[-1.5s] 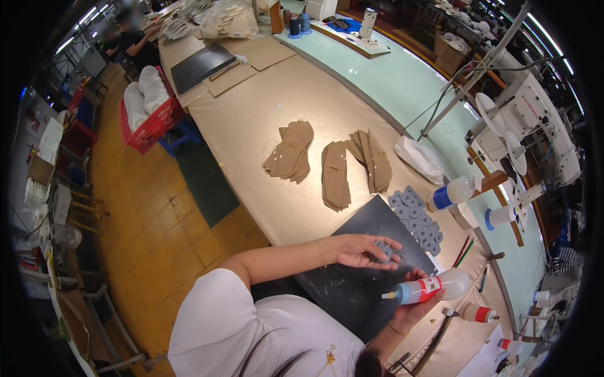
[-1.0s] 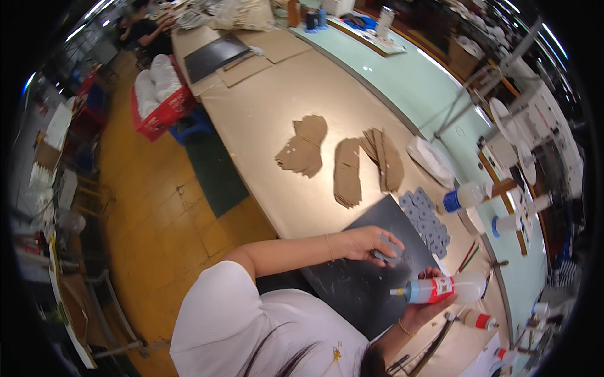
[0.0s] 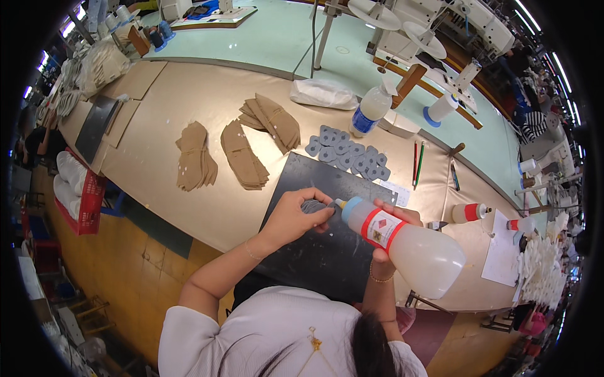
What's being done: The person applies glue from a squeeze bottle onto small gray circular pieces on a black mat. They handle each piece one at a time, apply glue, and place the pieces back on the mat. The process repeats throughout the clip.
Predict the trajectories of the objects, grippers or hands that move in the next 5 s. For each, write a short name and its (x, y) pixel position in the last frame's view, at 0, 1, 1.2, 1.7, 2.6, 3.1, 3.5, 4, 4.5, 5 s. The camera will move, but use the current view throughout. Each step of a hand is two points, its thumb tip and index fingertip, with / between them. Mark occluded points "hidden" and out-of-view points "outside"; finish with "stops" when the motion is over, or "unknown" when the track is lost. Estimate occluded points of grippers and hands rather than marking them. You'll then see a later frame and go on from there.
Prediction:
glue squeeze bottle with red label: (400, 239) (403, 258) (411, 257) (417, 255) (408, 260) (406, 273) (405, 267) (412, 265) (423, 259) (417, 263)
stack of gray round pieces: (314, 207) (314, 201) (315, 196) (298, 139) (322, 207) (321, 205) (323, 204) (333, 141) (326, 190) (331, 207)
gray round piece with hole: hidden (336, 200) (336, 197) (316, 145) hidden hidden hidden hidden hidden hidden
gray round piece with hole: hidden hidden hidden hidden (345, 210) (346, 207) (350, 206) (348, 149) hidden hidden
gray round piece with hole: hidden hidden hidden hidden hidden hidden hidden hidden (343, 190) (354, 213)
left hand: (331, 211)/(330, 208) (333, 201)/(329, 198) (332, 192)/(326, 189) (309, 136)/(309, 134) (343, 214)/(336, 208) (341, 208)/(334, 208) (344, 207)/(337, 206) (348, 144)/(344, 143) (339, 189)/(343, 182) (353, 215)/(342, 209)
right hand: (368, 264)/(397, 207) (376, 280)/(400, 228) (394, 283)/(409, 227) (403, 276)/(413, 227) (374, 275)/(410, 223) (371, 290)/(410, 239) (372, 288)/(402, 236) (388, 288)/(409, 236) (399, 277)/(424, 227) (384, 278)/(421, 228)

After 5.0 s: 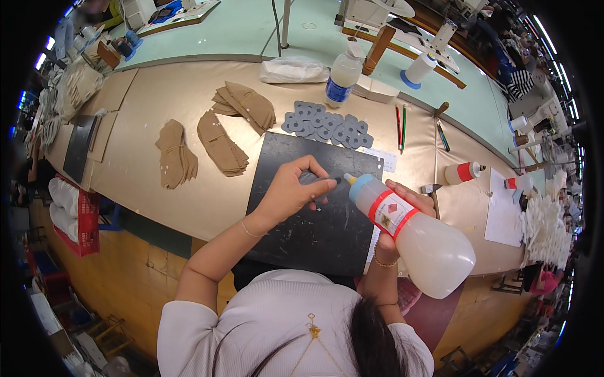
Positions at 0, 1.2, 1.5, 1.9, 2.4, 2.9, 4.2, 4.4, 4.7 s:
glue squeeze bottle with red label: (409, 228) (401, 234) (396, 234) (401, 229) (410, 224) (404, 218) (396, 230) (404, 231) (405, 232)
stack of gray round pieces: (311, 180) (309, 177) (308, 177) (310, 171) (296, 120) (299, 174) (310, 183) (315, 173) (324, 126)
gray round piece with hole: (336, 183) (335, 177) (335, 175) (338, 172) (312, 121) hidden hidden hidden hidden
gray round piece with hole: hidden hidden hidden hidden hidden (317, 172) (333, 179) (336, 169) (338, 129)
left hand: (335, 185)/(323, 181) (330, 179)/(323, 177) (331, 177)/(322, 176) (331, 170)/(324, 168) (310, 120)/(305, 121) (313, 174)/(315, 167) (330, 179)/(323, 180) (331, 166)/(325, 168) (337, 127)/(331, 128)
right hand: (373, 248)/(408, 190) (364, 254)/(402, 198) (356, 253)/(394, 197) (373, 253)/(396, 196) (383, 242)/(404, 194) (375, 238)/(400, 184) (360, 249)/(388, 197) (373, 251)/(397, 200) (376, 251)/(401, 202)

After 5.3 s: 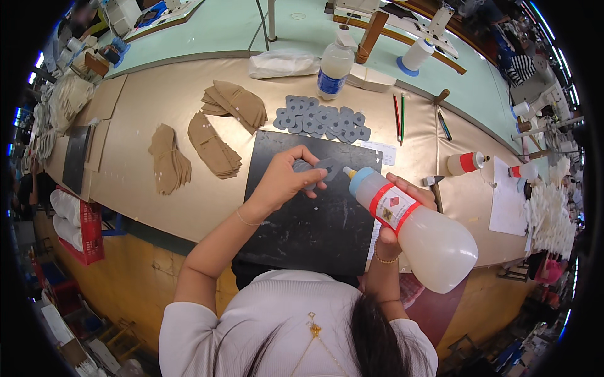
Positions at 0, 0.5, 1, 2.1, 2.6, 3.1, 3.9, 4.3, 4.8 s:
glue squeeze bottle with red label: (410, 221) (408, 222) (417, 227) (395, 232) (396, 231) (399, 229) (405, 226) (412, 228) (394, 235)
stack of gray round pieces: (305, 171) (311, 179) (311, 184) (307, 179) (308, 179) (285, 116) (311, 183) (310, 186) (306, 179)
gray round piece with hole: (328, 170) (335, 179) (336, 181) (334, 178) (336, 178) (303, 115) hidden hidden hidden
left hand: (324, 173)/(321, 164) (331, 181)/(326, 179) (332, 183)/(327, 177) (330, 177)/(321, 178) (331, 176)/(324, 178) (301, 114)/(296, 114) (330, 185)/(330, 176) (330, 183)/(328, 180) (328, 178)/(323, 177)
right hand: (375, 242)/(409, 182) (371, 242)/(408, 184) (385, 250)/(421, 189) (361, 254)/(396, 194) (360, 252)/(391, 195) unknown

